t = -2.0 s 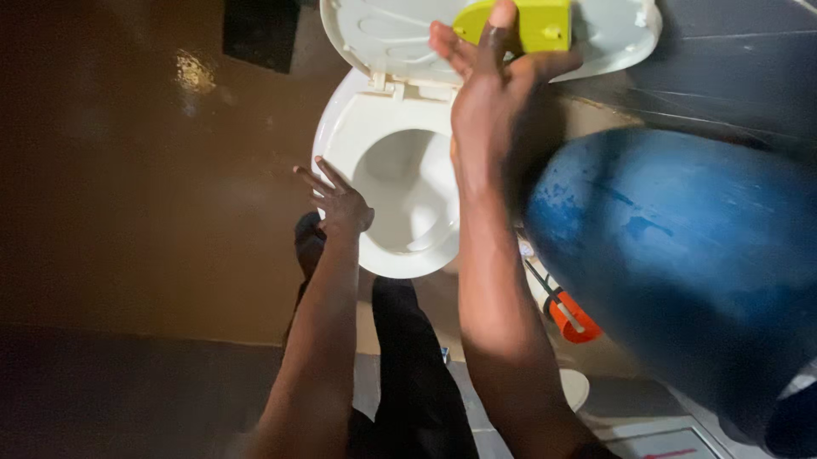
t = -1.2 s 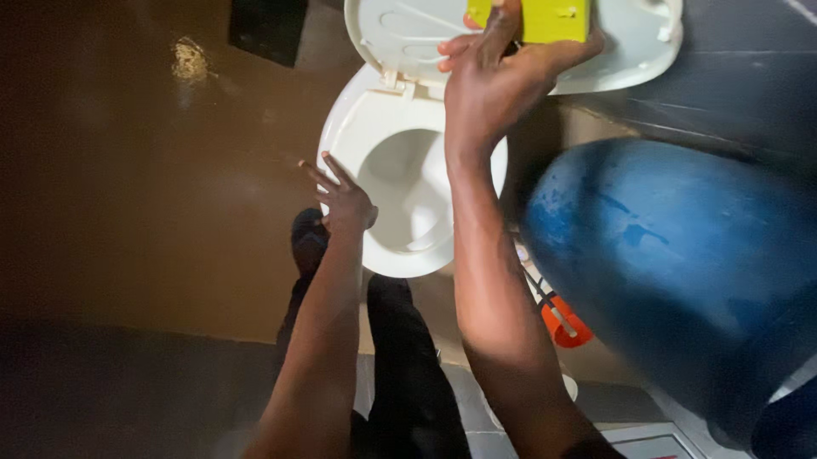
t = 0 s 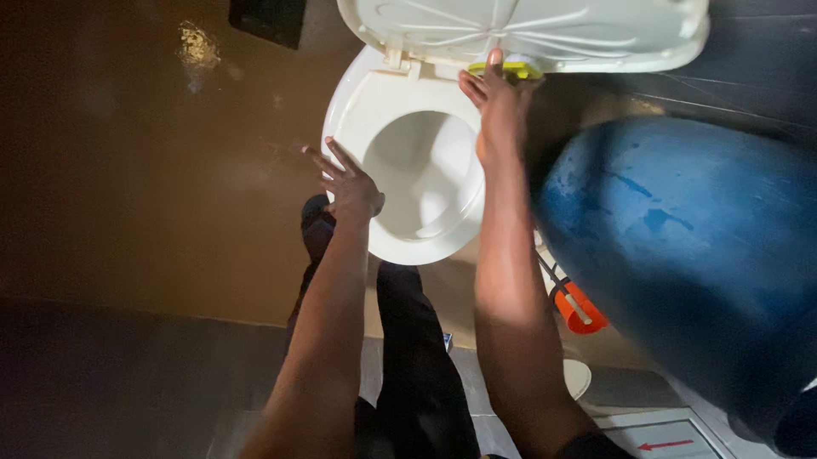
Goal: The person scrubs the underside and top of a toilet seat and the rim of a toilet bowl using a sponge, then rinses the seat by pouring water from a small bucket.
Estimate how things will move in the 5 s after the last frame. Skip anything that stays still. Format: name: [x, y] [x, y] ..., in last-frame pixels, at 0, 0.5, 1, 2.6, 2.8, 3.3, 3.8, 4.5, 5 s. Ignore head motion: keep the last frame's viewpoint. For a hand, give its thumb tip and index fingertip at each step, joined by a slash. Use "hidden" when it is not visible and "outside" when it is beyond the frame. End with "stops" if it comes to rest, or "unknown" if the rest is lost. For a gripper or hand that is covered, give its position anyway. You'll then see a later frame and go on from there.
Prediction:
yellow scrubbing sponge: [506, 70] [464, 49] [451, 56] hidden outside outside outside outside outside
right hand: [492, 56]/[499, 57] [453, 44]/[451, 42] [449, 51]/[446, 52] unknown

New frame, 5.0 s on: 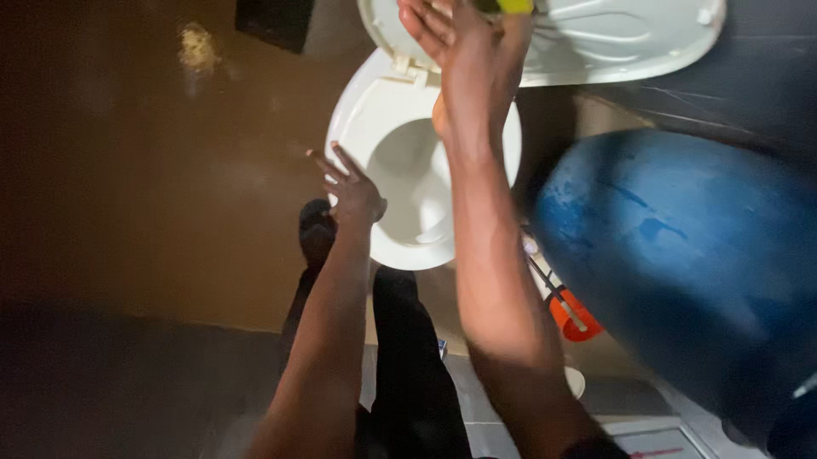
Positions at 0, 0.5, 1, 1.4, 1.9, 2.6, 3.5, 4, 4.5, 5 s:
yellow scrubbing sponge: [506, 5] [608, 38] [611, 65] [553, 77] [505, 75] [431, 63] [415, 82] [413, 77] [434, 87] [459, 74]
left hand: [372, 190]/[325, 135] [380, 194]/[325, 144] [376, 195]/[349, 145] [382, 198]/[328, 150] [376, 195]/[325, 148] [374, 187]/[326, 139] [379, 90]/[379, 63] [385, 78]/[382, 52] [385, 64]/[392, 58] [382, 63]/[387, 59]
right hand: outside [611, 21]/[567, 18] [621, 37]/[566, 51] [536, 63]/[511, 71] [498, 69]/[511, 71] [427, 72]/[459, 56] [413, 107]/[411, 68] [403, 91]/[404, 67] [420, 87]/[458, 80] [433, 60]/[423, 64]

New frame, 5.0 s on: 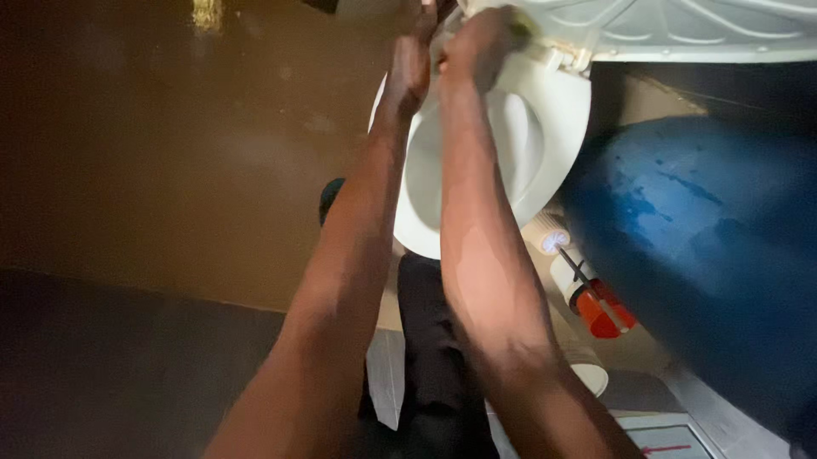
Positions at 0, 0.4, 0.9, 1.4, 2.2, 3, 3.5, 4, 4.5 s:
yellow scrubbing sponge: [518, 28] [482, 13] [494, 22] [490, 22] [489, 30] [483, 29] [469, 39] [548, 64] [553, 64]
left hand: [432, 8]/[435, 5] [436, 2]/[451, 5] [442, 12]/[443, 6] [440, 10]/[441, 11] [436, 24]/[436, 15] [417, 22]/[423, 18] [430, 37]/[425, 18] [417, 18]/[417, 7] [418, 30]/[415, 12]
right hand: [492, 8]/[476, 14] outside [478, 18]/[503, 10] [480, 20]/[517, 13] [496, 19]/[502, 17] [490, 24]/[496, 15] [476, 33]/[485, 34] [548, 57]/[552, 55] [569, 52]/[572, 51]

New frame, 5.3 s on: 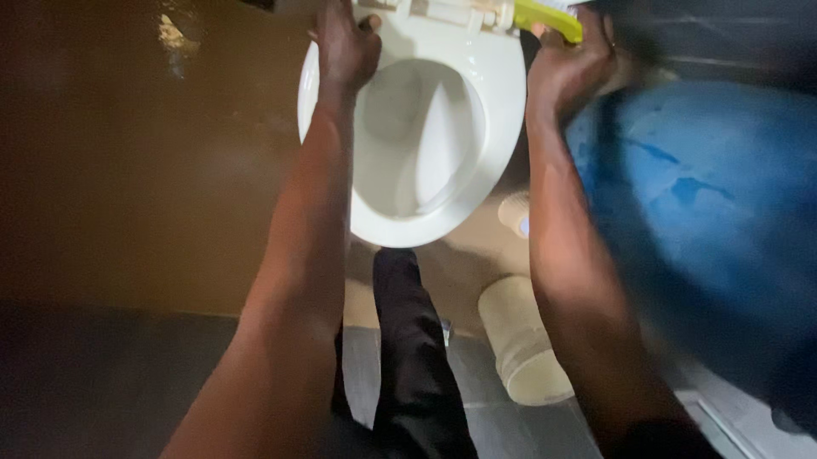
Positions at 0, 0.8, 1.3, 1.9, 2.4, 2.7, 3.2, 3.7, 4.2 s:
yellow scrubbing sponge: [546, 19] [591, 15] outside outside outside outside [471, 111] [364, 242] [424, 294]
left hand: [357, 22]/outside [356, 20]/outside [351, 15]/outside outside outside outside [368, 82]/[330, 41] [372, 246]/[371, 211] [433, 298]/[438, 270]
right hand: [561, 21]/[576, 5] [593, 26]/[622, 1] outside outside outside outside [467, 123]/[479, 122] [412, 274]/[418, 258] [533, 268]/[524, 271]

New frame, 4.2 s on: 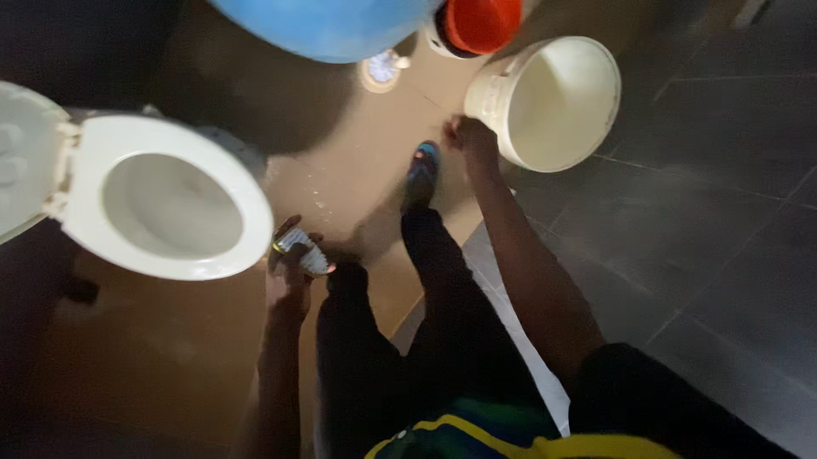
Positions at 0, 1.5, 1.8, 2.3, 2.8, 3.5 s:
yellow scrubbing sponge: [301, 251] [276, 277] [158, 384] outside [211, 308] [64, 127]
small orange bucket: [481, 22] [527, 178] [472, 154] [373, 167] [292, 261] [87, 172]
left hand: [302, 248]/[301, 225] [276, 268]/[291, 242] [165, 380]/[166, 350] outside [204, 299]/[204, 278] [74, 117]/[74, 110]
right hand: [451, 120]/[451, 130] [572, 198]/[573, 195] [535, 149]/[537, 148] [455, 133]/[458, 127] [334, 193]/[323, 171] [79, 99]/[76, 104]

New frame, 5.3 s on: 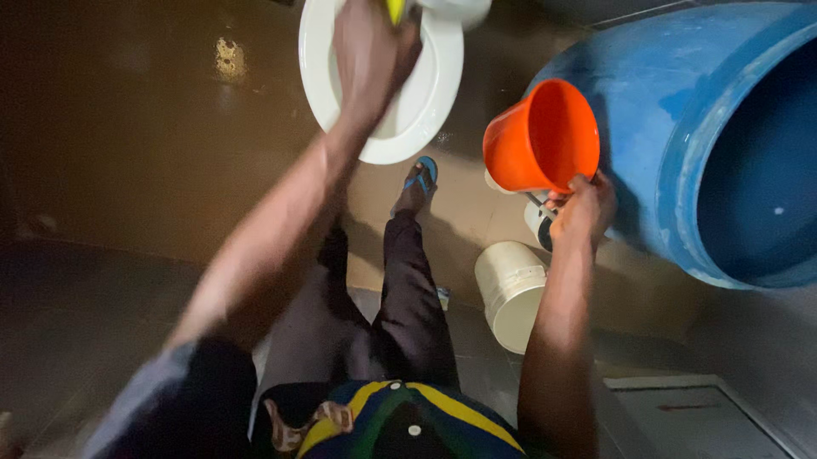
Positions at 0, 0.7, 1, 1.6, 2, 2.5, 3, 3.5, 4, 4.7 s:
yellow scrubbing sponge: [397, 10] [364, 150] [394, 113] [404, 103] [400, 110] [397, 108] [410, 35] [348, 66] [340, 54] [452, 69]
small orange bucket: [544, 138] [472, 194] [448, 173] [529, 235] [570, 355] hidden hidden hidden hidden hidden
white toilet lid: [440, 8] [379, 81] stops
left hand: [410, 37]/[380, 5] [382, 154]/[379, 140] [408, 112]/[409, 113] [384, 122]/[405, 80] [383, 134]/[388, 100] [384, 134]/[346, 92] [392, 143]/[335, 92] [386, 137]/[336, 92] [382, 138]/[329, 84] [393, 140]/[335, 91]
right hand: [573, 176]/[578, 165] [501, 185]/[496, 169] [457, 130]/[458, 144] [538, 258]/[547, 241] [497, 287]/[503, 275] [393, 122]/[388, 92] [395, 51]/[396, 6] [368, 33]/outside [347, 45]/[339, 22] [435, 95]/[438, 66]

